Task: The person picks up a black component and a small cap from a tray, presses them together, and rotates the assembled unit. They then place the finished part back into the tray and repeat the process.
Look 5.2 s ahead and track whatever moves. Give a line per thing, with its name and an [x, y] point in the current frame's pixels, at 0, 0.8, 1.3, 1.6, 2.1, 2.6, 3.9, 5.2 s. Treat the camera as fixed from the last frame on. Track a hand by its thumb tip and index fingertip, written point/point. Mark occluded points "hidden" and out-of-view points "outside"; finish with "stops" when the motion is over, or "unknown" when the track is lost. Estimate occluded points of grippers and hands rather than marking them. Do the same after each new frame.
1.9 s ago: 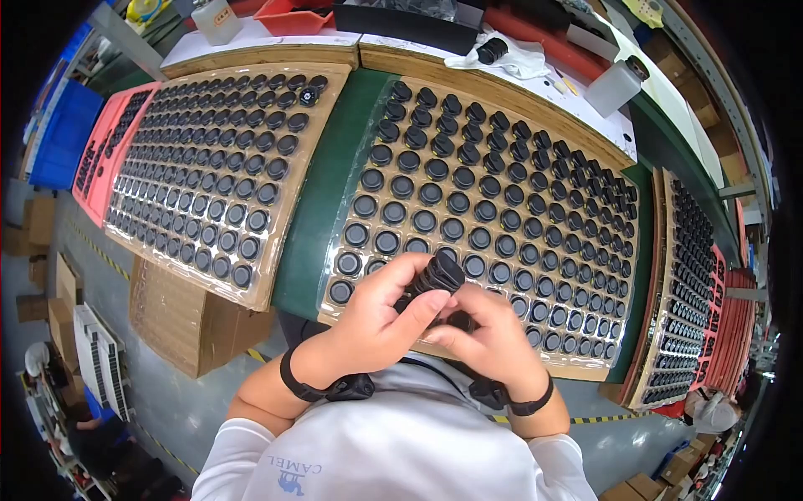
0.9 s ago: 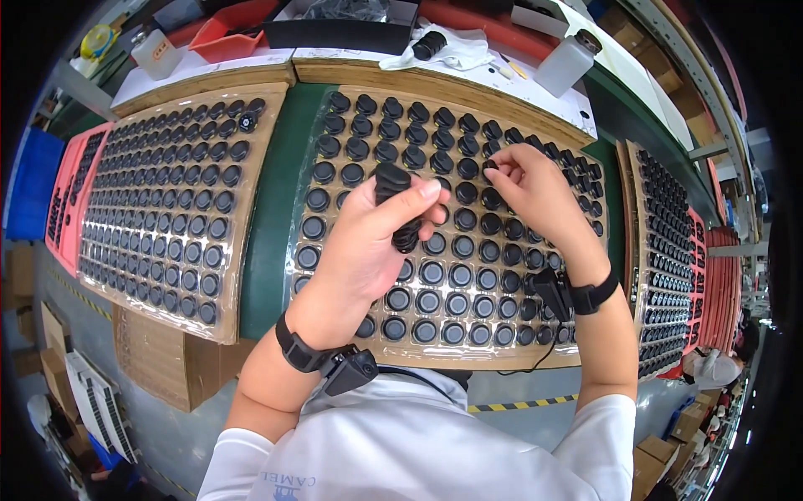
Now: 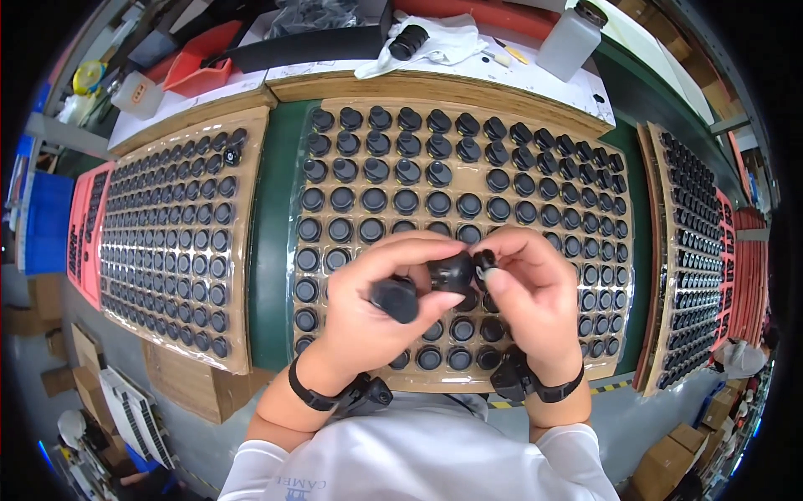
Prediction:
stack of black oval caps: [394, 298] [381, 307] [380, 321] [379, 319] [404, 328] [413, 334] [405, 311] [432, 280]
round black component: [452, 272] [447, 293] [453, 324] [454, 323] [461, 302] [471, 307] [466, 296] [472, 179]
black oval cap with white logo: [486, 266] [511, 282] [520, 320] [518, 317] [489, 297] [490, 301] [485, 297] [472, 175]
left hand: [451, 303]/[450, 249] [440, 328]/[444, 263] [435, 355]/[456, 292] [438, 358]/[458, 296] [460, 326]/[458, 276] [471, 339]/[459, 286] [464, 325]/[456, 270] [421, 236]/[460, 252]
right hand: [480, 275]/[479, 247] [531, 270]/[471, 254] [534, 319]/[476, 299] [534, 321]/[476, 298] [490, 324]/[493, 275] [492, 305]/[481, 274] [473, 315]/[478, 270] [448, 248]/[443, 235]

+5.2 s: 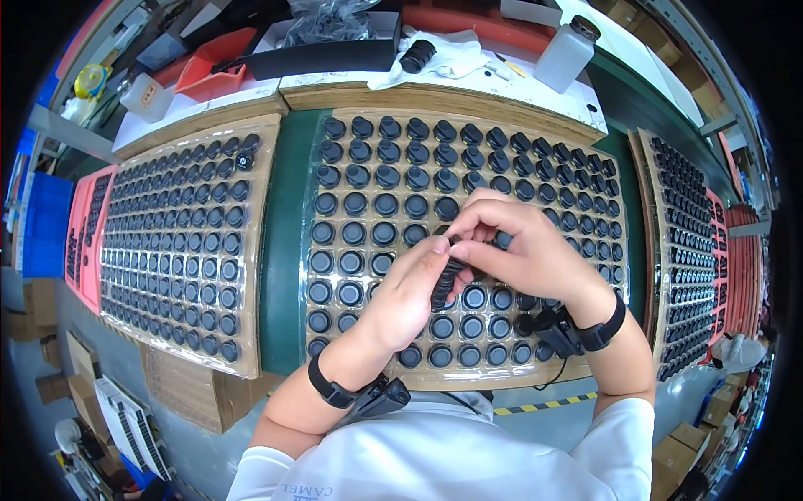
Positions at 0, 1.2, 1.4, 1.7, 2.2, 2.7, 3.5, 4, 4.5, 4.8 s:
stack of black oval caps: [444, 278] [417, 284] [414, 279] [415, 281] [429, 307] [430, 309] [429, 307] [425, 290] [453, 269] [457, 268]
round black component: [474, 183] [459, 271] [455, 277] [455, 282] [471, 290] [476, 297] [476, 295] [469, 278] [504, 186] [502, 188]
black oval cap with white logo: [454, 244] [502, 272] [514, 278] [513, 279] [492, 280] [527, 285] [496, 292] [487, 278] [506, 180] [502, 183]
left hand: [434, 237]/[469, 253] [472, 305]/[461, 246] [461, 309]/[461, 242] [461, 318]/[459, 253] [477, 311]/[468, 264] [479, 315]/[476, 272] [483, 319]/[475, 269] [481, 308]/[467, 252] [477, 286]/[485, 261] [478, 285]/[488, 263]
right hand: [460, 247]/[454, 235] [513, 263]/[492, 246] [539, 267]/[496, 255] [538, 270]/[490, 258] [490, 295]/[496, 252] [510, 284]/[501, 250] [516, 283]/[507, 243] [485, 295]/[490, 264] [516, 190]/[518, 179] [506, 188]/[511, 174]

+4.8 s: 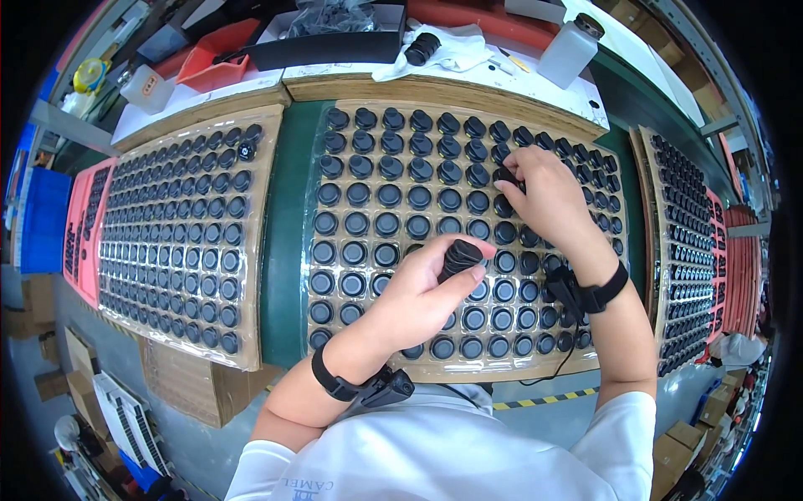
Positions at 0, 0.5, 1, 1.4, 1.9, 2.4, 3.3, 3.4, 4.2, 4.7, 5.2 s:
stack of black oval caps: [459, 259] [456, 264] [438, 257] [433, 267] [432, 284] [441, 295] [439, 297] [438, 294] [446, 268] [443, 272] [451, 279]
round black component: hidden hidden [516, 193] [478, 260] [479, 264] [488, 275] [489, 280] [489, 276] [532, 182] hidden hidden
black oval cap with white logo: hidden [504, 203] [499, 232] [494, 259] [546, 253] [539, 270] [506, 276] [504, 275] [534, 177] hidden hidden
left hand: [480, 276]/[490, 255] [479, 275]/[489, 250] [472, 267]/[478, 231] [475, 282]/[476, 236] [478, 287]/[476, 240] [487, 301]/[487, 252] [487, 303]/[486, 253] [486, 302]/[484, 248] [426, 247]/[465, 226] [406, 237]/[457, 219] [432, 237]/[473, 227]
right hand: [508, 181]/[513, 167] [510, 206]/[502, 194] [523, 203]/[525, 182] [490, 272]/[494, 246] [564, 249]/[529, 226] [528, 276]/[521, 238] [524, 291]/[516, 241] [507, 298]/[509, 249] [539, 185]/[542, 180] [493, 219]/[497, 200] [515, 208]/[511, 194]

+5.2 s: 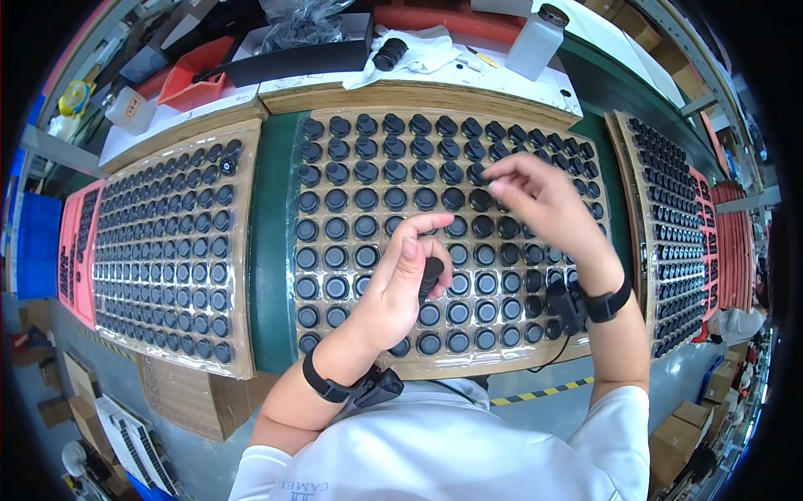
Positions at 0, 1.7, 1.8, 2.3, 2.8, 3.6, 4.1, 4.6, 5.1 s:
stack of black oval caps: [429, 274] [407, 282] [402, 280] [409, 283] [403, 280] [421, 274] stops
round black component: hidden [456, 261] [452, 261] [459, 268] [451, 262] [529, 178] stops
round black component: [547, 181] [547, 181] [547, 181] [547, 181] [547, 181] [547, 181] [547, 181] [532, 191] [512, 203]
black oval cap with white logo: hidden [473, 256] [507, 251] [486, 258] [470, 262] [531, 173] stops
black oval cap with white logo: hidden hidden hidden hidden hidden hidden [459, 225] [505, 195] [507, 215]
left hand: [406, 234]/[450, 223] [457, 284]/[449, 243] [456, 285]/[448, 243] [463, 288]/[455, 245] [461, 286]/[449, 240] [388, 242]/[447, 249] [380, 238]/[438, 215] [401, 240]/[446, 217] [455, 262]/[463, 236]
right hand: [491, 201]/[487, 188] [471, 267]/[463, 231] [492, 248]/[478, 222] [479, 263]/[478, 231] [474, 276]/[473, 234] [533, 180]/[538, 176] [474, 245]/[474, 221] [516, 204]/[511, 182] [531, 217]/[530, 194]

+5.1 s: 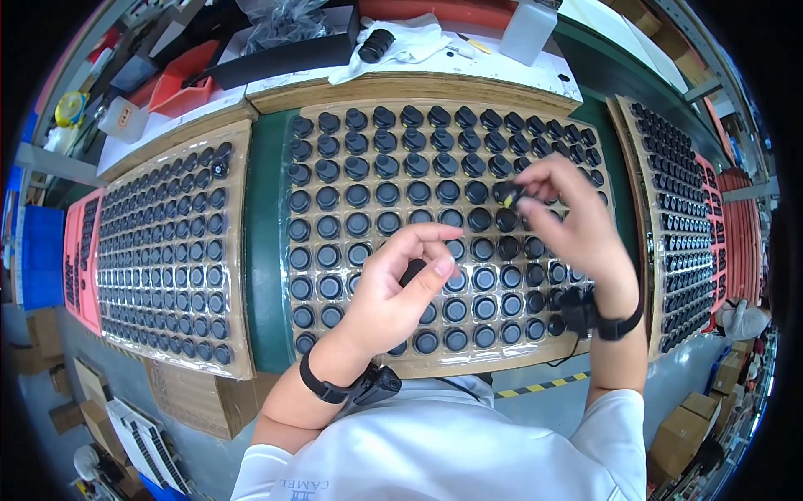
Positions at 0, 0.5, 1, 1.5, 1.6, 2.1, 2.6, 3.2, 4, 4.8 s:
stack of black oval caps: [413, 272] [391, 269] [387, 278] [393, 285] [397, 285] [396, 288] [393, 283] [388, 272] [394, 259] [402, 266]
round black component: [507, 194] [434, 256] [439, 257] [449, 268] [451, 267] [452, 272] [448, 266] [433, 259] [439, 251] [522, 210]
black oval cap with white logo: [501, 205] [500, 244] [496, 243] [499, 257] [468, 264] [467, 268] [464, 263] [453, 259] [454, 249] [529, 205]
left hand: [445, 258]/[455, 231] [436, 283]/[440, 230] [453, 289]/[433, 236] [458, 292]/[445, 245] [459, 293]/[447, 245] [459, 297]/[447, 248] [458, 293]/[445, 244] [442, 277]/[425, 233] [439, 255]/[428, 220] [405, 228]/[433, 216]
right hand: [528, 208]/[526, 184] [496, 269]/[476, 224] [499, 252]/[490, 205] [473, 266]/[470, 227] [473, 264]/[466, 233] [469, 261]/[463, 231] [484, 259]/[475, 224] [444, 272]/[444, 239] [452, 262]/[457, 232] [531, 207]/[532, 192]

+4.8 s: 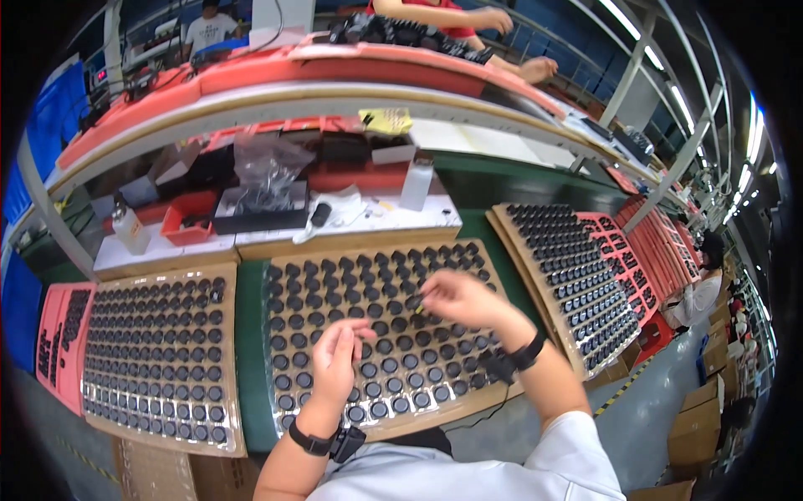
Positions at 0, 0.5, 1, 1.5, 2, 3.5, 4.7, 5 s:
round black component: [417, 306] [447, 276] [421, 284] [434, 280] stops
round black component: [451, 278] [451, 278] [451, 278] [451, 278] [451, 278] [451, 278] [378, 364] [380, 369]
black oval cap with white logo: [420, 302] [448, 273] [421, 280] [434, 277] stops
black oval cap with white logo: hidden hidden hidden [359, 353] [360, 353] [464, 272] [397, 330] [419, 319]
left hand: [347, 328]/[364, 321] [339, 328]/[367, 327] [314, 328]/[359, 320] [318, 337]/[362, 319] [324, 336]/[365, 328] [330, 329]/[374, 336] [380, 360]/[369, 330] [386, 363]/[374, 332]
right hand: [426, 304]/[426, 295] [449, 276]/[457, 276] [429, 292]/[436, 284] [366, 369]/[356, 349] [365, 366]/[358, 348] [466, 276]/[464, 269] [407, 314]/[381, 325] [432, 316]/[412, 302]

